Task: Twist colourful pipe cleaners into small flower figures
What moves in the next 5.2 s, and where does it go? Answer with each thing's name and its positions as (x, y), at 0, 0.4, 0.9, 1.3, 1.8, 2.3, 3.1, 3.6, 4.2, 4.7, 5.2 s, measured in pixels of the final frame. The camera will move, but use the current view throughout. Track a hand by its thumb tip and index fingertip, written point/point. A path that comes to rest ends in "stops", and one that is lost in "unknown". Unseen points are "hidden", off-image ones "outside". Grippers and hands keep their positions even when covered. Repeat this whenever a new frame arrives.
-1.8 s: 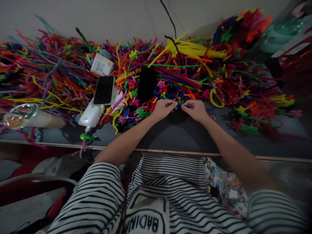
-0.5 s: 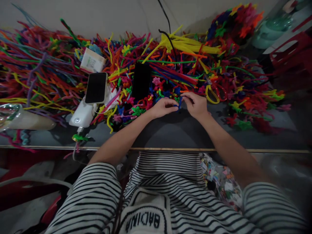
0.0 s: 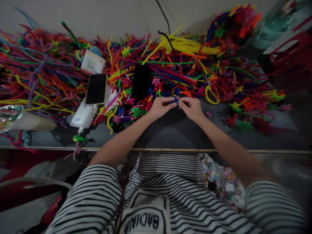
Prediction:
blue pipe cleaner flower: (176, 101) (176, 100) (177, 102) (177, 108) (178, 110) (177, 110) (176, 106) (175, 109) (179, 106) (178, 105) (177, 103)
left hand: (178, 104)/(179, 98) (178, 103)/(178, 99) (178, 107)/(178, 98) (174, 100)/(179, 96) (173, 109)/(176, 109) (174, 109)/(170, 112) (171, 104)/(174, 104) (174, 109)/(170, 111) (178, 102)/(174, 111) (179, 101)/(176, 105) (175, 100)/(174, 102)
right hand: (178, 101)/(177, 105) (175, 103)/(176, 105) (178, 100)/(177, 102) (177, 104)/(178, 106) (176, 112)/(178, 112) (177, 111)/(177, 111) (175, 107)/(176, 108) (174, 109)/(175, 110) (177, 105)/(179, 107) (177, 104)/(180, 106) (178, 102)/(176, 103)

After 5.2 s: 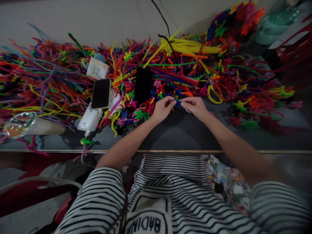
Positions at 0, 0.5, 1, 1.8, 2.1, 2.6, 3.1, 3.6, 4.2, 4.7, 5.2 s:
blue pipe cleaner flower: (178, 104) (178, 101) (181, 105) (177, 99) (177, 100) (176, 100) (179, 107) (181, 111) (179, 110) (178, 101) (178, 102)
left hand: (177, 101)/(176, 103) (178, 101)/(176, 103) (182, 108)/(183, 104) (179, 101)/(176, 98) (179, 101)/(176, 101) (181, 101)/(177, 101) (174, 106)/(179, 105) (176, 112)/(179, 113) (177, 111)/(175, 114) (176, 99)/(175, 105) (175, 101)/(176, 103)
right hand: (180, 103)/(178, 104) (183, 101)/(178, 100) (181, 99)/(179, 101) (177, 104)/(174, 104) (176, 104)/(174, 104) (177, 104)/(176, 105) (177, 107)/(180, 109) (179, 111)/(179, 113) (178, 110)/(180, 113) (178, 103)/(178, 104) (178, 102)/(178, 105)

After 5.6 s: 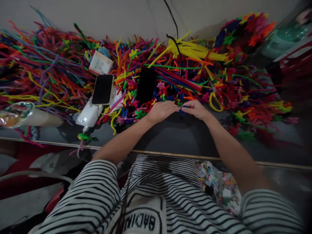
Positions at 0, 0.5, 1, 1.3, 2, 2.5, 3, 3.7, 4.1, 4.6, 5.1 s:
blue pipe cleaner flower: (181, 110) (181, 112) (180, 105) (179, 104) (177, 103) (177, 102) (181, 107) (181, 109) (180, 108) (178, 105) (183, 99)
left hand: (176, 110)/(180, 109) (175, 110)/(179, 110) (177, 103)/(176, 106) (179, 103)/(177, 105) (177, 99)/(175, 103) (176, 103)/(175, 103) (181, 106)/(178, 107) (180, 109)/(177, 106) (179, 108)/(181, 103) (177, 104)/(177, 102) (176, 101)/(181, 96)
right hand: (180, 110)/(180, 112) (180, 112)/(182, 114) (177, 106)/(180, 110) (179, 105)/(178, 108) (177, 103)/(177, 106) (178, 103)/(175, 108) (190, 100)/(183, 95) (180, 105)/(177, 106) (183, 110)/(176, 106) (179, 108)/(176, 110) (183, 101)/(184, 105)

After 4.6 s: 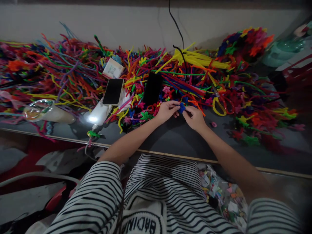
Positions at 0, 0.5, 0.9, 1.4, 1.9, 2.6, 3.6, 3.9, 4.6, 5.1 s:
blue pipe cleaner flower: (182, 108) (187, 102) (185, 113) (183, 112) (185, 107) (184, 108) (184, 107) (182, 112) (186, 109) (185, 108)
left hand: (181, 107)/(181, 105) (180, 104)/(185, 100) (179, 111)/(184, 111) (179, 112)/(181, 113) (181, 107)/(181, 109) (181, 108)/(182, 111) (179, 104)/(181, 104) (178, 111)/(181, 111) (183, 109)/(179, 111) (184, 106)/(182, 110)
right hand: (183, 111)/(180, 113) (187, 104)/(188, 108) (182, 113)/(183, 115) (181, 113)/(185, 115) (185, 110)/(187, 111) (182, 111)/(185, 114) (181, 109)/(184, 112) (180, 113)/(185, 116) (181, 112)/(185, 112) (184, 111)/(188, 113)

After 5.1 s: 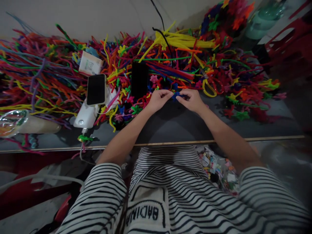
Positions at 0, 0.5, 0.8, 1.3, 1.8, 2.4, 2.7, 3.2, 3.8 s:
left hand: (174, 93)/(173, 98) (173, 94)/(172, 99) (173, 93)/(171, 100) (171, 93)/(171, 99) (174, 97)/(174, 94) (172, 98)/(169, 95) (173, 97)/(173, 95) (177, 97)/(176, 100) (177, 101)/(175, 97)
right hand: (175, 98)/(179, 100) (173, 99)/(176, 101) (172, 98)/(176, 101) (172, 98)/(175, 100) (173, 97)/(176, 101) (179, 96)/(176, 93) (176, 97)/(176, 96) (173, 92)/(178, 99) (176, 90)/(180, 98)

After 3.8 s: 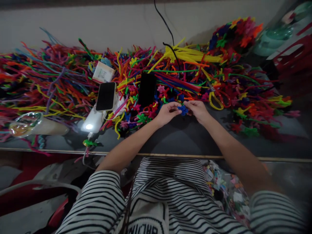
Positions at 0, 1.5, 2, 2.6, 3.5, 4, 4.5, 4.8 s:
blue pipe cleaner flower: (184, 110) (180, 105) (181, 106) (179, 104) (180, 105) stops
left hand: (184, 112)/(181, 108) (180, 106)/(179, 106) (181, 107)/(180, 106) (177, 104)/(177, 105) (181, 109)/(178, 103) (178, 106)/(178, 102) (177, 108)/(179, 104) (177, 108)/(179, 105)
right hand: (183, 101)/(186, 109) (184, 101)/(185, 108) (184, 102)/(184, 109) (182, 102)/(183, 108) (180, 107)/(179, 105) (181, 106)/(180, 104) (180, 107)/(180, 107) (180, 107)/(179, 107)

